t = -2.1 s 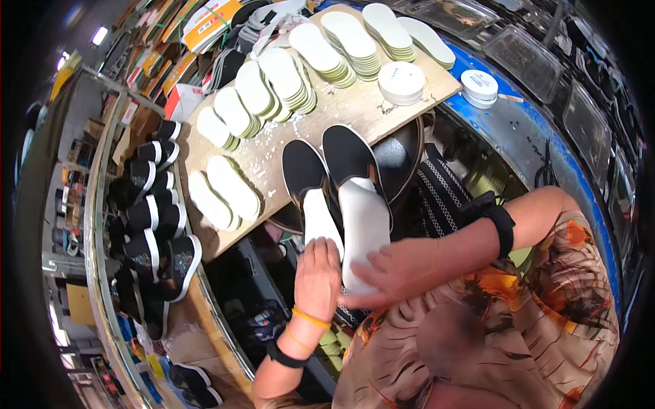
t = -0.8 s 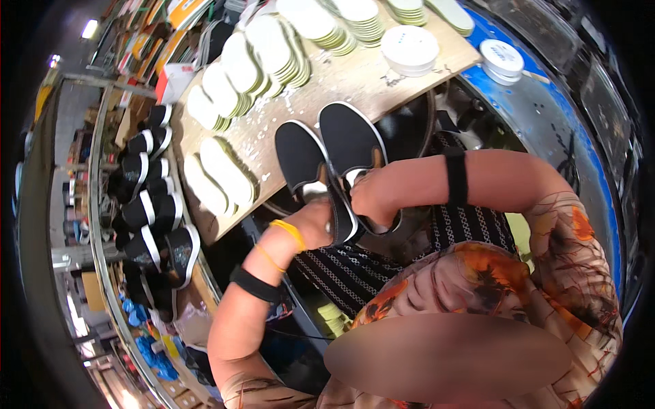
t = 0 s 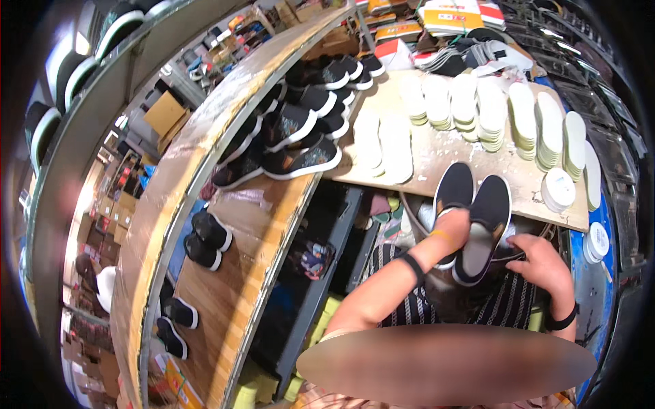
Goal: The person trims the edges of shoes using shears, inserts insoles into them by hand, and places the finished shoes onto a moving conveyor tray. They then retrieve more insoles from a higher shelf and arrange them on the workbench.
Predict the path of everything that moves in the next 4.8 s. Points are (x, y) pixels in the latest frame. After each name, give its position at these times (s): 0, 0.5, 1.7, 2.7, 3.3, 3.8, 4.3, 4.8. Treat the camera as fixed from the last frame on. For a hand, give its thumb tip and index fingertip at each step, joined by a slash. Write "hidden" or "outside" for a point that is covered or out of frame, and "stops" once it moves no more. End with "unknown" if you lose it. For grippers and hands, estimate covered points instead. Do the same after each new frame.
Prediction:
pair of black slip-on shoes: (471, 217) (239, 211) (104, 299) hidden hidden hidden (109, 295) hidden
left hand: (464, 225)/(463, 222) (251, 224)/(254, 219) (108, 307)/(100, 302) (466, 247)/(458, 248) (471, 246)/(466, 245) (359, 197)/(358, 190) (211, 227)/(198, 229) (202, 242)/(196, 240)
right hand: (514, 267)/(513, 243) (480, 264)/(479, 246) (473, 260)/(479, 251) unknown

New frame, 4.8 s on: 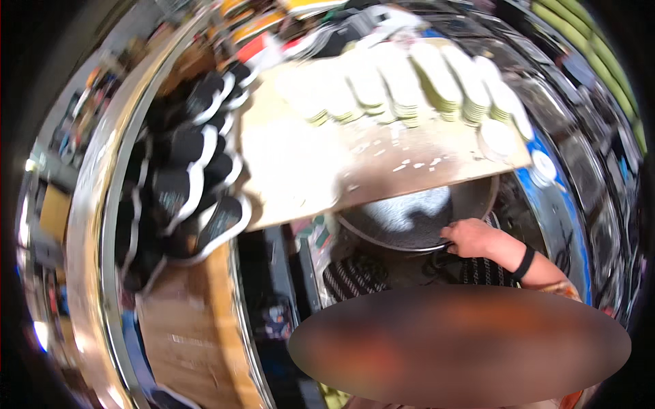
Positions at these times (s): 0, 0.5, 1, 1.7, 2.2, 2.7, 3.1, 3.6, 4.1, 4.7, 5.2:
left hand: (160, 363)/(153, 363) (319, 333)/(316, 315) (437, 241)/(424, 239) (452, 245)/(441, 238) (444, 251)/(433, 244) (430, 259)/(420, 247) (448, 250)/(435, 238) (450, 239)/(436, 229) (449, 238)/(435, 231) (445, 241)/(432, 235) (445, 244)/(431, 240)
right hand: (453, 251)/(448, 236) (486, 258)/(481, 242) (622, 184)/(619, 175) unknown

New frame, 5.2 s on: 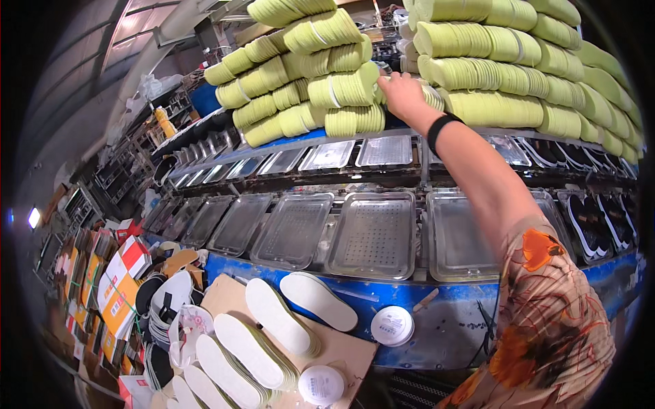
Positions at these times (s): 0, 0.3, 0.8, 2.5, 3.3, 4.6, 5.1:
bundle of green and white insoles: (411, 95) (410, 101) (441, 145) outside outside hidden outside
right hand: (395, 93)/(387, 81) (407, 100)/(394, 88) (480, 178)/(467, 157) outside outside unknown

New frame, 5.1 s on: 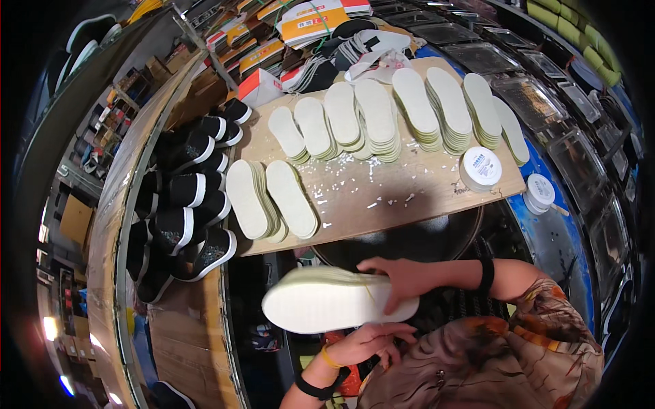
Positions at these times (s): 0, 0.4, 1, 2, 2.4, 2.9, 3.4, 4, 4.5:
bundle of green and white insoles: (338, 301) (342, 236) (282, 190) stops
bundle of green and white insoles: hidden hidden hidden hidden hidden hidden (427, 250) (386, 239) (387, 249)
left hand: (389, 336)/(406, 326) (252, 290)/(246, 269) (369, 265)/(367, 253) (553, 190)/(536, 160) (559, 191)/(542, 156) (551, 188)/(537, 140) (438, 292)/(403, 246) (409, 278)/(371, 250) (384, 281)/(346, 257)
right hand: (392, 311)/(367, 266) (397, 264)/(369, 235) (314, 209)/(325, 192) unknown

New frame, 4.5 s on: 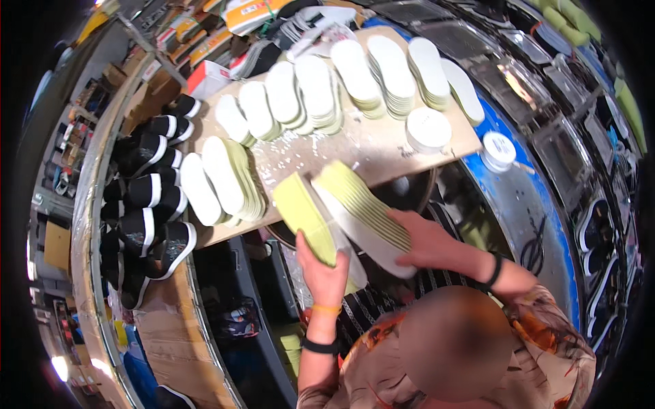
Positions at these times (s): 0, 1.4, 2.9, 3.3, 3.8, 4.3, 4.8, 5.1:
bundle of green and white insoles: (340, 220) (220, 234) (242, 93) (251, 105) stops
pair of black slip-on shoes: (596, 235) (596, 235) (596, 235) (596, 235) (579, 204) (582, 176) (336, 212) (343, 218)
left hand: (335, 252)/(293, 232) (228, 260)/(202, 250) (276, 201)/(272, 188) (334, 243)/(326, 237) (325, 236)/(313, 232) (360, 235)/(358, 227) (316, 232)/(291, 220) (309, 241)/(306, 250)
right hand: (402, 259)/(392, 212) (254, 255)/(249, 212) (245, 101)/(250, 99) (308, 198)/(299, 174) (582, 216)/(595, 202) (594, 176)/(592, 182) (356, 283)/(353, 270) (482, 236)/(485, 225)

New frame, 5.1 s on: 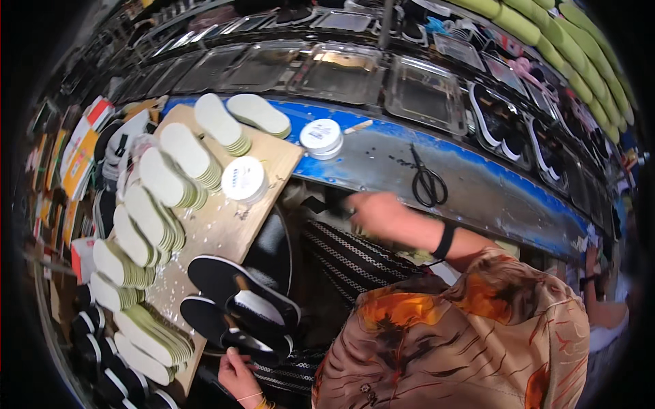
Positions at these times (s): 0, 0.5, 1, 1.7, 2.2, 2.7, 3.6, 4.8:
pair of black slip-on shoes: (241, 307) (237, 310) (249, 385) (277, 386) (287, 373) (251, 351) (242, 298) (264, 296)
black shears: (426, 179) (431, 173) (264, 311) (266, 323) (262, 316) (389, 175) (410, 178) (410, 178)
left hand: (231, 346)/(239, 351) (231, 321)/(233, 326) (256, 405)/(266, 403) (275, 407)/(284, 405) (271, 399)/(280, 397) (263, 376)/(272, 375) (247, 353)/(243, 336) (181, 200)/(173, 189)
right hand: (362, 221)/(358, 209) (440, 182)/(448, 160) (290, 319)/(272, 298) (280, 330)/(264, 311) (277, 326)/(260, 304) (388, 179)/(390, 165) (269, 285)/(256, 277) (203, 172)/(203, 172)

